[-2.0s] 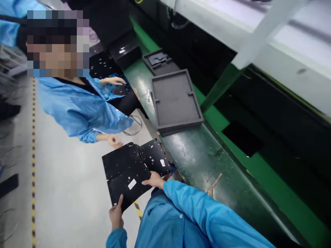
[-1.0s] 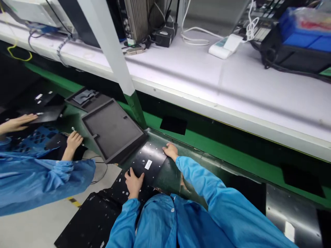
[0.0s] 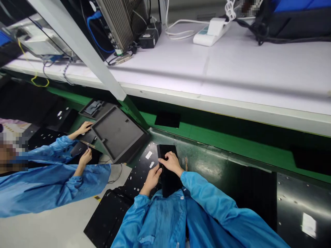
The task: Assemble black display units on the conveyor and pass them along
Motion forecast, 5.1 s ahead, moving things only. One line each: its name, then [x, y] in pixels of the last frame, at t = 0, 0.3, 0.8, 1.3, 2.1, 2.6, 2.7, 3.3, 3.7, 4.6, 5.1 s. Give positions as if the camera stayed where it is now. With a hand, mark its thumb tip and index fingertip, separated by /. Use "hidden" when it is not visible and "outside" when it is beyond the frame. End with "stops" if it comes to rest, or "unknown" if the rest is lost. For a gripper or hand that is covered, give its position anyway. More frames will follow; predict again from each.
black fixture cover with one large label: [164, 169] [159, 171] [155, 164] stops
black slotted fixture frame: hidden [171, 169] [191, 162] [195, 167] [197, 166] stops
glossy black display panel: [168, 119] [168, 119] [168, 119] [164, 118] [207, 166] [209, 186] [213, 183] [206, 171] [201, 166] [200, 170] [200, 166]
left hand: [161, 168]/[163, 165] [154, 167]/[157, 167] [154, 145]/[154, 142] [160, 123]/[152, 119] [185, 171]/[182, 170] [186, 156]/[186, 156] [190, 154]/[190, 157] [196, 164]/[194, 165] [188, 164]/[186, 159] [183, 180]/[179, 180] [182, 180]/[179, 180]
right hand: [158, 161]/[164, 161] [158, 166]/[163, 162] [204, 155]/[202, 155] [211, 164]/[212, 159] [211, 161]/[204, 161] [227, 180]/[213, 176] [222, 180]/[214, 175] [212, 173]/[207, 180] [206, 168]/[206, 174] [205, 189]/[208, 190] [205, 186]/[207, 191]

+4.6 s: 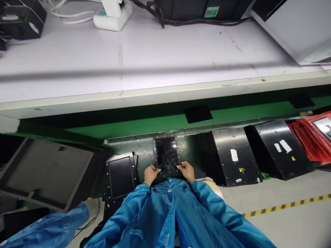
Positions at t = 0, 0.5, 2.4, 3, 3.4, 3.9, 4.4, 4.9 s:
black fixture cover with one large label: [122, 176] [122, 176] [124, 176] [163, 162] [164, 161] [169, 160] [238, 160] [238, 157]
black slotted fixture frame: [167, 156] [167, 156] [167, 156] [167, 156] [167, 156] [169, 163] [234, 162] hidden
glossy black display panel: [167, 154] [166, 151] [152, 161] hidden hidden hidden hidden hidden
left hand: [159, 170]/[156, 172] [158, 170]/[155, 173] [135, 192]/[134, 192] [151, 165]/[149, 163] [151, 162]/[150, 159] [159, 166]/[159, 166] [227, 169]/[227, 164] [123, 172]/[110, 173]

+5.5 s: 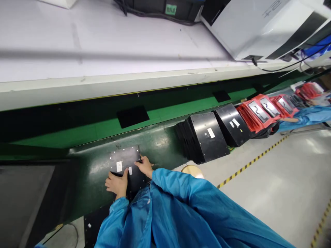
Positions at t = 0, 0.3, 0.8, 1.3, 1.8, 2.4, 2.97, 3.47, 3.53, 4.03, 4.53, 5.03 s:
black fixture cover with two labels: [127, 170] [125, 164] [103, 178] stops
black slotted fixture frame: hidden hidden [116, 173] [137, 159] [146, 155] stops
glossy black display panel: [133, 116] [133, 116] [133, 116] [133, 116] [121, 110] [125, 111] [147, 151] [145, 152] [144, 153] [145, 154] [154, 156] [151, 152]
left hand: [125, 168]/[109, 172] [127, 170]/[118, 167] [102, 185]/[108, 184] [91, 179]/[87, 177] [116, 126]/[109, 113] [101, 133]/[97, 139] [137, 163]/[137, 164] [137, 166]/[132, 167] [137, 168]/[132, 168] [141, 172]/[137, 177] unknown
right hand: [134, 164]/[138, 161] [129, 164]/[132, 163] [99, 185]/[108, 172] [140, 145]/[139, 146] [155, 144]/[155, 140] [143, 156]/[140, 153] [146, 143]/[149, 143] [149, 146]/[154, 140] [152, 150]/[156, 143] [159, 163]/[162, 163] [155, 154]/[158, 147] [150, 142]/[150, 136]

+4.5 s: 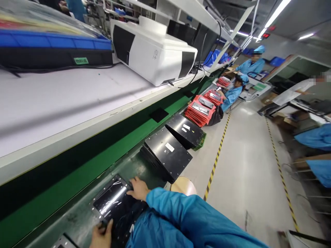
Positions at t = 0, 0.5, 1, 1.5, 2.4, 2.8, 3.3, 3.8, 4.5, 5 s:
black fixture cover with two labels: [63, 243] [63, 243] outside outside [106, 221] [113, 210] [123, 198] [170, 151] [162, 156] [162, 156]
black slotted fixture frame: [119, 209] [119, 209] [119, 209] [119, 209] [119, 209] [119, 209] [124, 201] [170, 154] hidden hidden
glossy black display panel: [118, 205] [115, 201] [95, 214] [95, 214] hidden hidden hidden hidden hidden hidden
right hand: [127, 196]/[129, 184] [115, 185]/[115, 176] [92, 206]/[72, 200] outside [117, 208]/[121, 205] [127, 192]/[129, 187] [136, 172]/[140, 176] [177, 137]/[180, 143] outside/[137, 214] outside

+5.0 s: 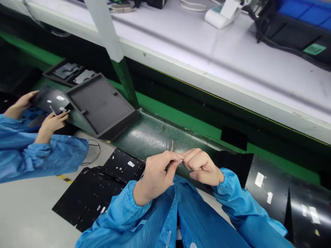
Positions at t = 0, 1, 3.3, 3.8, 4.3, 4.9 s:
black fixture cover with small stickers: [96, 210] [89, 208] [166, 147] [157, 137] [152, 137] [155, 140]
left hand: [178, 160]/[181, 163] [85, 220]/[84, 226] [166, 156]/[157, 144] [148, 139]/[149, 139] [142, 136]/[144, 139] [140, 136]/[141, 139]
right hand: [190, 175]/[205, 169] [110, 188]/[111, 180] [170, 143]/[167, 142] [148, 134]/[153, 134] [144, 131]/[150, 132] [146, 133]/[153, 134]

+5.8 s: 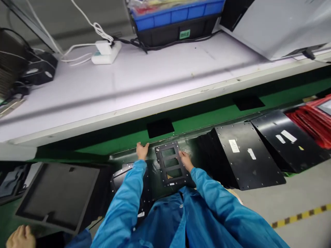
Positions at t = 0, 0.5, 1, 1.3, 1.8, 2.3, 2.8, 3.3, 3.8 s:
glossy black display panel: [160, 127] [163, 124] [174, 134] [189, 146] [176, 170] [172, 170] [168, 166] [171, 165] [172, 164]
left hand: [147, 144]/[140, 143] [153, 136]/[145, 136] unknown
right hand: [177, 152]/[178, 155] [185, 165]/[184, 165] [171, 160]/[172, 162] [169, 146]/[168, 150] [176, 167]/[173, 174] [172, 162]/[174, 162] [175, 159]/[177, 156] [180, 169]/[181, 163] [183, 178]/[187, 174]

